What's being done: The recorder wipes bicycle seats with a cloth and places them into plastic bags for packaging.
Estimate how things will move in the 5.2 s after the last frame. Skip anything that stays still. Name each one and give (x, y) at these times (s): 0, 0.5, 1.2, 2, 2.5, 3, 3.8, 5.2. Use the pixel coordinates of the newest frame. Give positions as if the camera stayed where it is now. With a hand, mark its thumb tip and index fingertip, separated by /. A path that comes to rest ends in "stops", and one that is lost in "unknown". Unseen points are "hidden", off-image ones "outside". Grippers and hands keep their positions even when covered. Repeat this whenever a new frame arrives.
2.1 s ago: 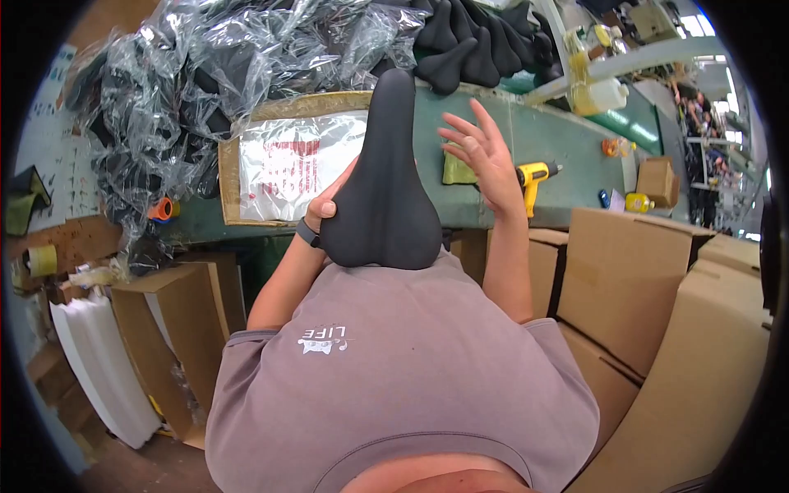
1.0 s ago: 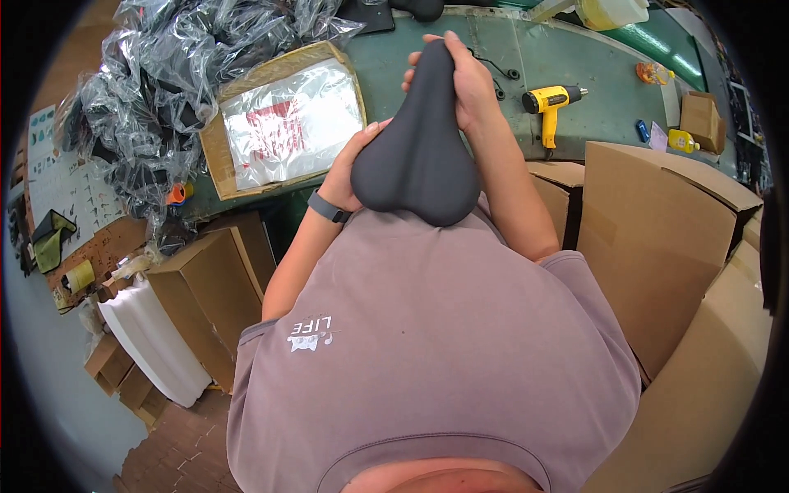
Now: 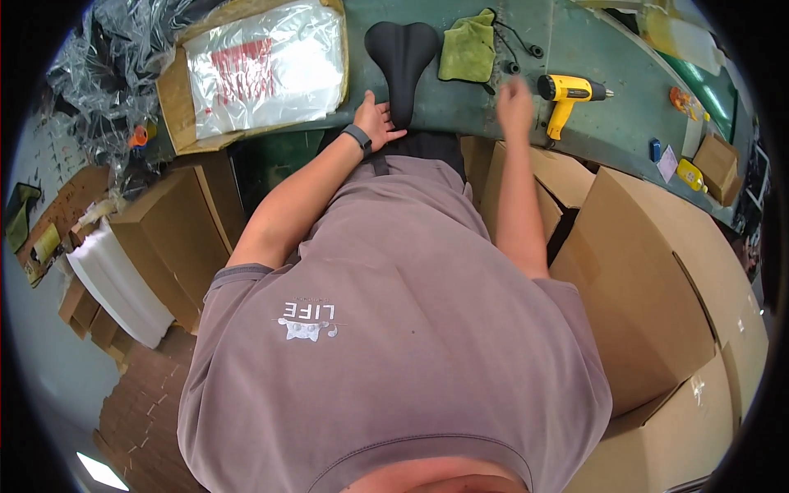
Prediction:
black bicycle seat: (402, 62) (409, 58) (418, 52) (418, 49) (409, 46) (401, 37) (381, 32) (268, 53)
black metal seat rail with springs: (514, 44) (533, 39) (381, 64) (392, 71) (400, 54) outside hidden (440, 5)
clear plastic bag with red print: (265, 69) (265, 69) (265, 69) (265, 69) (265, 69) (265, 69) (273, 62) (163, 107)
left hand: (370, 88)/(399, 103) (414, 85)/(414, 97) (439, 95)/(430, 99) (439, 90)/(432, 96) (441, 88)/(430, 95) (406, 65)/(411, 71) (322, 53)/(320, 56) (230, 92)/(239, 88)
right hand: (502, 83)/(510, 78) (531, 44)/(552, 52) (402, 55)/(436, 65) (399, 66)/(440, 72) (400, 37)/(430, 45) (439, 21)/(480, 2) (403, 73)/(367, 68) (295, 92)/(298, 52)

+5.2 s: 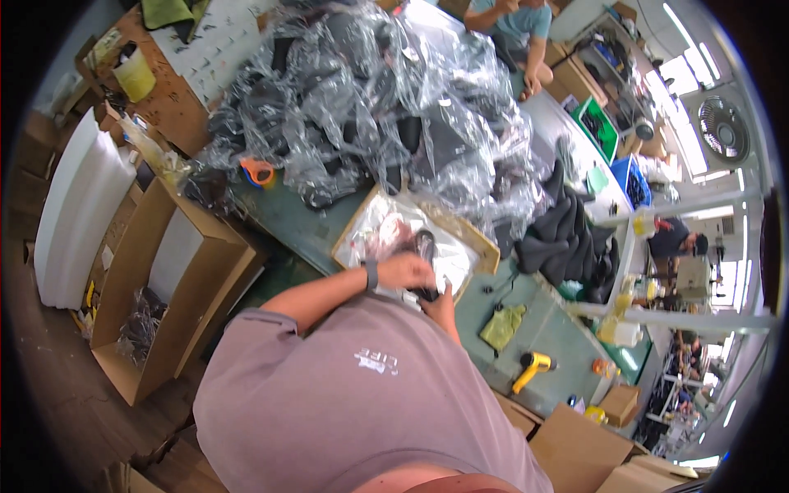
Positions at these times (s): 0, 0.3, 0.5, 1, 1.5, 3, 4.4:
black bicycle seat: (423, 259) (460, 252) (470, 181) (425, 72) hidden hidden hidden
black bicycle seat: (536, 253) (536, 253) (536, 253) (536, 253) (530, 252) (521, 330) (505, 350)
clear plastic bag with red print: (407, 244) (451, 250) (482, 181) (424, 74) hidden hidden hidden
left hand: (428, 278)/(428, 278) (403, 309)/(410, 308) (463, 245)/(454, 213) (412, 65)/(412, 63) (484, 232)/(498, 215) (537, 290)/(542, 268) (430, 285)/(425, 285)
right hand: (422, 299)/(440, 276) (449, 296)/(465, 274) (441, 272)/(473, 238) (488, 305)/(491, 296) (553, 238)/(562, 253) (517, 367)/(489, 348) (490, 370)/(496, 362)

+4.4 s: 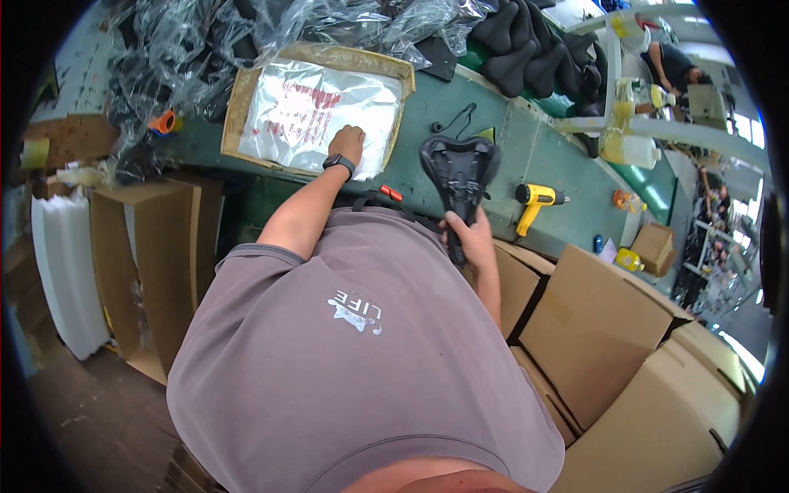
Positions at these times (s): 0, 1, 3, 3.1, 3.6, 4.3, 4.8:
black bicycle seat: (460, 182) (422, 164) (424, 164) (421, 159) (444, 155) (373, 124) (357, 113)
black metal seat rail with springs: (455, 121) (449, 122) (438, 151) (445, 150) (472, 145) stops
left hand: (364, 135)/(360, 136) (416, 165)/(424, 186) (406, 171)/(425, 189) (401, 169)/(421, 182) (403, 153)/(399, 152) (334, 131)/(337, 133) (304, 168)/(309, 171)
right hand: (446, 213)/(457, 202) (453, 132)/(465, 133) (445, 143)/(443, 148) (454, 140)/(454, 135) (432, 188)/(463, 168) (389, 165)/(401, 133) (378, 144)/(391, 124)

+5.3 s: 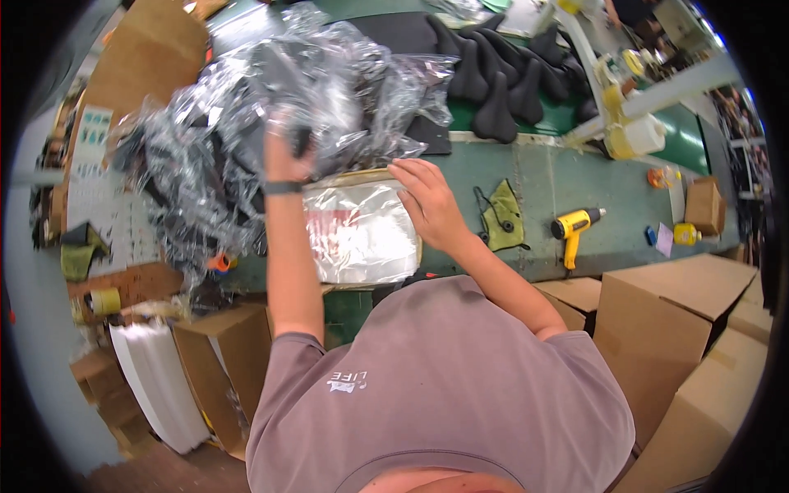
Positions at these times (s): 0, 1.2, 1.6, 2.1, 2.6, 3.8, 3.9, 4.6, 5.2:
black bicycle seat: (496, 111) (460, 252) (463, 230) (463, 231) (460, 210) (460, 210) (460, 210) (460, 210) (459, 232)
green cloth: (503, 216) (503, 216) (502, 220) (545, 229) (495, 261) (474, 262) (474, 264) (489, 262) (516, 245)
left hand: (302, 116)/(308, 108) (440, 216)/(453, 246) (443, 242)/(465, 244) (454, 252)/(440, 233) (480, 267)/(473, 246) (455, 263)/(461, 237) (456, 260)/(461, 238) (459, 249)/(477, 233) (448, 270)/(433, 240)
right hand: (414, 192)/(408, 162) (496, 259)/(484, 225) (508, 216)/(516, 218) (560, 222)/(556, 209) (524, 250)/(519, 231) (496, 255)/(483, 247) (496, 256)/(483, 248) (519, 254)/(507, 235) (522, 243)/(522, 238)

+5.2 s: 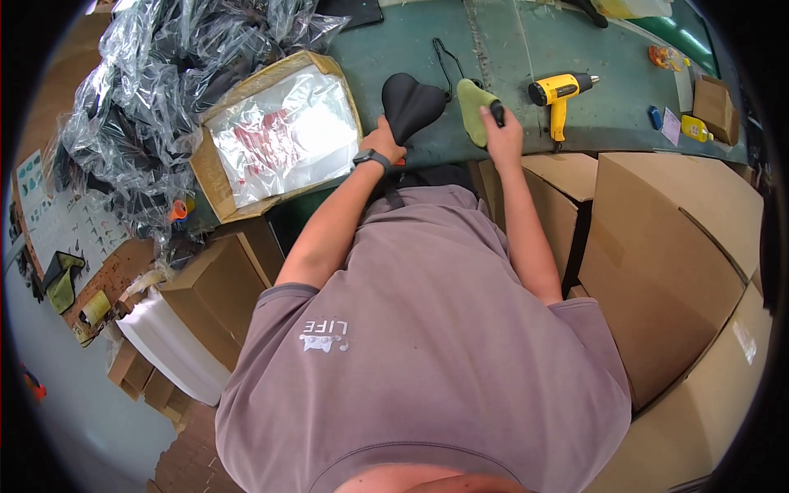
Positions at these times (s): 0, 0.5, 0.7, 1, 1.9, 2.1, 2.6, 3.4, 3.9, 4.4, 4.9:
black bicycle seat: (409, 105) (396, 155) (405, 136) (394, 156) (393, 127) (400, 135) (392, 143) (398, 144) (393, 149) (405, 146) (402, 143)
green cloth: (477, 111) (393, 115) (401, 85) (395, 110) (392, 141) (421, 92) (411, 117) (424, 115) (406, 115) (396, 93) (385, 91)
left hand: (403, 151)/(379, 120) (405, 180)/(394, 155) (408, 178)/(392, 152) (406, 184)/(384, 163) (371, 166)/(391, 163) (377, 162)/(399, 159) (376, 162)/(397, 160) (393, 165)/(408, 177) (390, 173)/(402, 175) (394, 176)/(406, 175) (382, 174)/(400, 175)
right hand: (485, 108)/(485, 102) (389, 131)/(389, 121) (396, 98)/(397, 89) (394, 133)/(394, 122) (394, 157)/(393, 147) (414, 112)/(417, 104) (406, 133)/(409, 125) (415, 140)/(416, 128) (404, 137)/(402, 127) (389, 114)/(387, 105) (390, 105)/(378, 98)

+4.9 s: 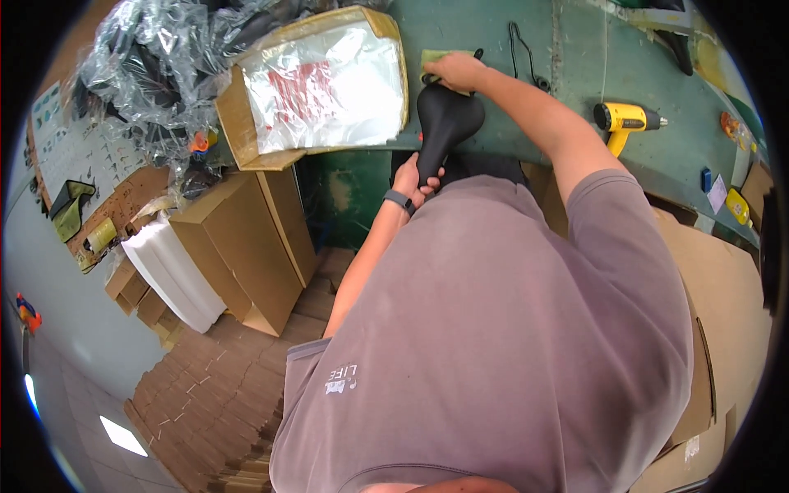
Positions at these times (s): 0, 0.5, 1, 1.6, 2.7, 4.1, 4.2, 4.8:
black bicycle seat: (445, 123) (418, 111) (486, 105) (449, 102) (342, 88) hidden hidden hidden
black bicycle seat: hidden outside outside outside outside outside outside (424, 104)
green cloth: (439, 63) (468, 46) stops
clear plastic bag with red print: (323, 90) (323, 90) (323, 90) (317, 90) (186, 173) hidden hidden hidden
left hand: (417, 150)/(436, 156) (383, 164)/(409, 177) (403, 103)/(399, 101) (350, 85)/(355, 86) (203, 172)/(219, 169) (338, 12)/outside (413, 49)/(414, 29) (403, 141)/(408, 135)
right hand: (441, 79)/(429, 68) (517, 58)/(534, 41) (486, 128)/(477, 127) (441, 148)/(456, 133) (370, 120)/(372, 107) outside outside (476, 38)/(486, 17)

